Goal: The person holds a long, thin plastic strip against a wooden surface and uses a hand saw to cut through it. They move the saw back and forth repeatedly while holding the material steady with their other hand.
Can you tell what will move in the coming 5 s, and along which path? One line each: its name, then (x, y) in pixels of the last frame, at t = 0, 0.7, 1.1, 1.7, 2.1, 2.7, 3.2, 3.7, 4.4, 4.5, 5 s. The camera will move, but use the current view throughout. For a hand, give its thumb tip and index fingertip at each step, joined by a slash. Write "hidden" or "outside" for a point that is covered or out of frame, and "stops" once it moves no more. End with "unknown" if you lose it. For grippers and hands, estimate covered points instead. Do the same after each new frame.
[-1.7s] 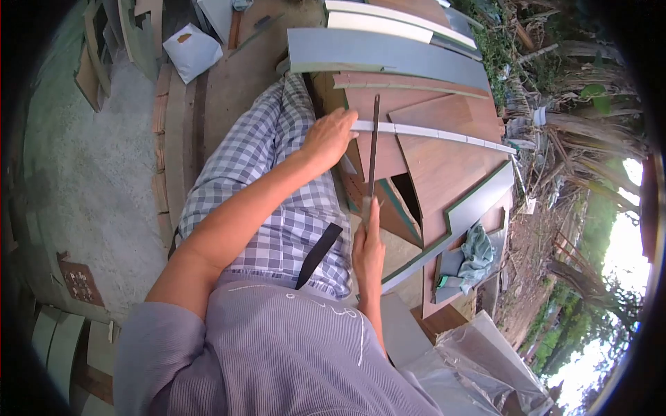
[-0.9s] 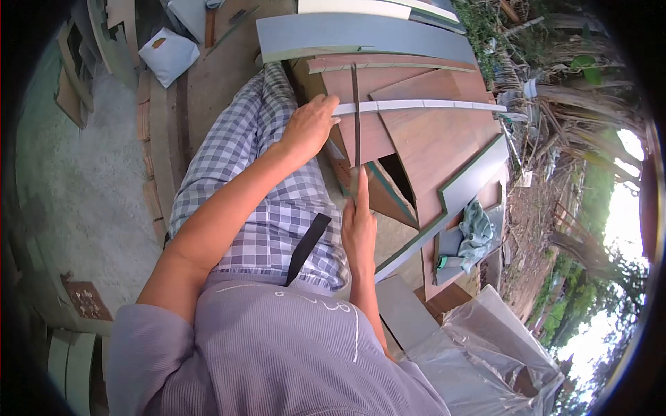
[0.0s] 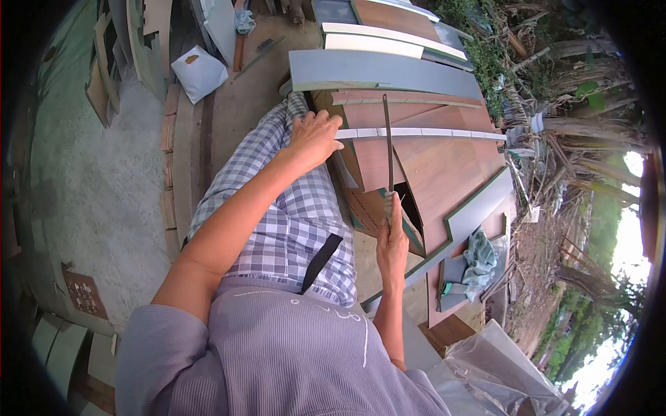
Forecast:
hand saw with thin blade and wrapped handle: (390, 162) (381, 167) (376, 155) (369, 164) (415, 173) (398, 168) (400, 133) (399, 113) (399, 122) (397, 156) (398, 121)
left hand: (338, 144)/(334, 128) (359, 143)/(357, 133) (356, 142)/(354, 131) (345, 143)/(345, 130) (331, 139)/(332, 125) (378, 135)/(380, 126) stops
right hand: (384, 222)/(398, 195) (379, 221)/(390, 193) (374, 210)/(385, 182) (368, 222)/(377, 194) (396, 232)/(414, 209) (389, 222)/(402, 199) (392, 185)/(404, 160) (397, 164)/(405, 138) (392, 176)/(404, 150) (386, 207)/(400, 182) (393, 172)/(405, 145)

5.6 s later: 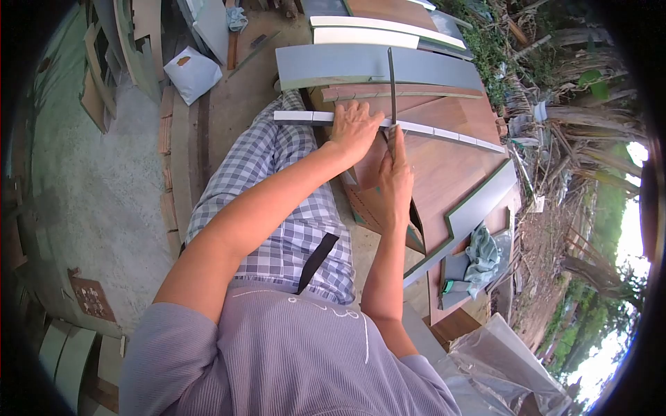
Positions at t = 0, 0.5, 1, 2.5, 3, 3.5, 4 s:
long thin white plastic strip: (401, 125) (401, 125) (397, 119) (388, 110) stops
hand saw with thin blade and wrapped handle: (393, 104) (394, 112) (372, 209) (426, 112) (423, 126) (414, 160) (411, 161)
left hand: (372, 126)/(374, 120) (372, 126)/(376, 119) (371, 122)/(375, 114) (405, 122)/(406, 117) stops
right hand: (389, 157)/(401, 130) (389, 164)/(401, 136) (369, 266)/(383, 241) (410, 158)/(424, 137) (406, 173)/(423, 149) (393, 213)/(411, 192) (388, 212)/(408, 189)

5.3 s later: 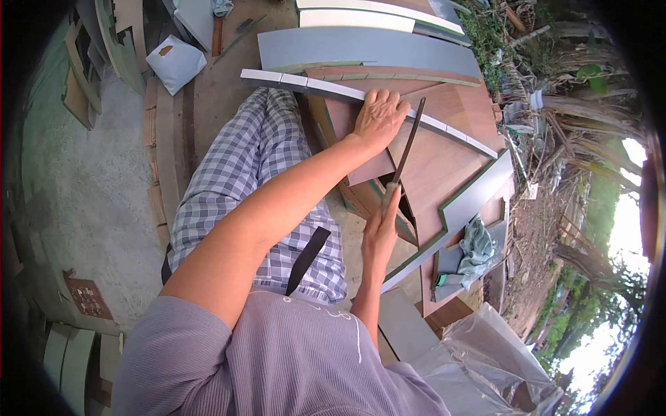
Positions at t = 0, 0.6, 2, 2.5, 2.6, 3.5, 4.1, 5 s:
hand saw with thin blade and wrapped handle: (404, 158) (412, 140) (397, 173) (411, 133) (396, 172) (398, 184) (442, 209) (429, 180)
left hand: (397, 112)/(401, 107) (396, 113)/(399, 110) (395, 116)/(399, 110) (395, 117)/(397, 112) (395, 116)/(398, 109) (391, 113)/(397, 111) (391, 117)/(395, 110) (409, 128)/(412, 115)
right hand: (382, 208)/(403, 184) (390, 190)/(409, 167) (372, 225)/(392, 202) (386, 186)/(407, 163) (373, 220)/(395, 196) (374, 239)/(396, 217) (405, 265)/(434, 245) (402, 230)/(424, 211)

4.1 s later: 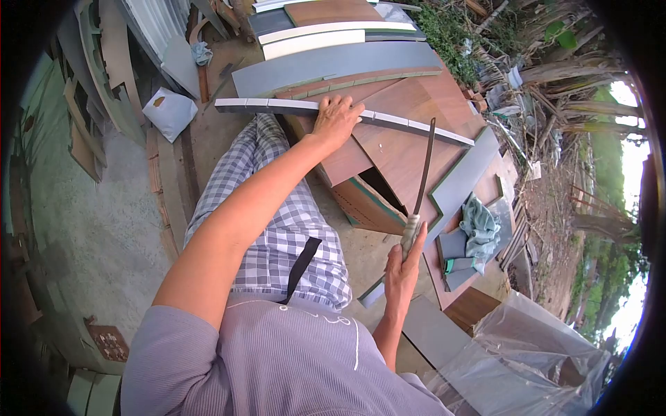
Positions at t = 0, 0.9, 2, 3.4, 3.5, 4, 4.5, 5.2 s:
hand saw with thin blade and wrapped handle: (421, 187) (407, 167) (406, 158) (403, 143) (403, 152) (406, 119) (403, 142) (405, 125)
left hand: (358, 118)/(359, 111) (375, 124)/(375, 112) (385, 127)/(384, 118) stops
right hand: (399, 249)/(424, 225) (392, 219)/(409, 197) (393, 212)/(409, 189) (391, 194)/(409, 169) (388, 206)/(404, 182) (397, 167)/(412, 144) (391, 193)/(408, 168) (393, 174)/(411, 149)

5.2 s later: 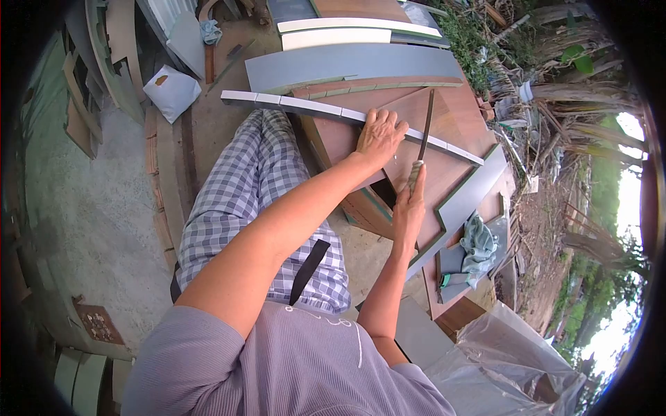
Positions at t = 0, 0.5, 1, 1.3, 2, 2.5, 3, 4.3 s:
hand saw with thin blade and wrapped handle: (425, 140) (413, 180) (423, 146) (414, 177) (412, 161) (416, 140) (404, 179) (399, 185)
right hand: (406, 189)/(427, 166) (388, 235)/(407, 212) (403, 193)/(422, 171) (391, 233)/(410, 209) (393, 213)/(412, 190) (399, 189)/(417, 167) (383, 234)/(404, 210) (380, 234)/(399, 211)

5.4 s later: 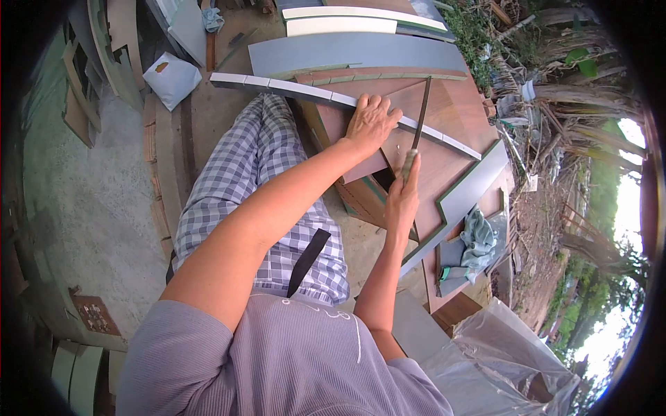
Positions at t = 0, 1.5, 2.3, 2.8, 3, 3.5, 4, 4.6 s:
hand saw with thin blade and wrapped handle: (419, 128) (396, 173) (404, 174) (428, 187) (412, 175) (407, 159) (402, 157) (403, 151)
left hand: (393, 122)/(393, 115) (388, 114)/(390, 105) (383, 113)/(386, 104) (383, 118)/(386, 108) stops
right hand: (400, 178)/(420, 155) (371, 230)/(394, 204) (384, 229)/(407, 207) (391, 245)/(417, 224) (390, 231)/(412, 208) (385, 213)/(405, 191) (380, 209)/(402, 186) (380, 204)/(403, 181)

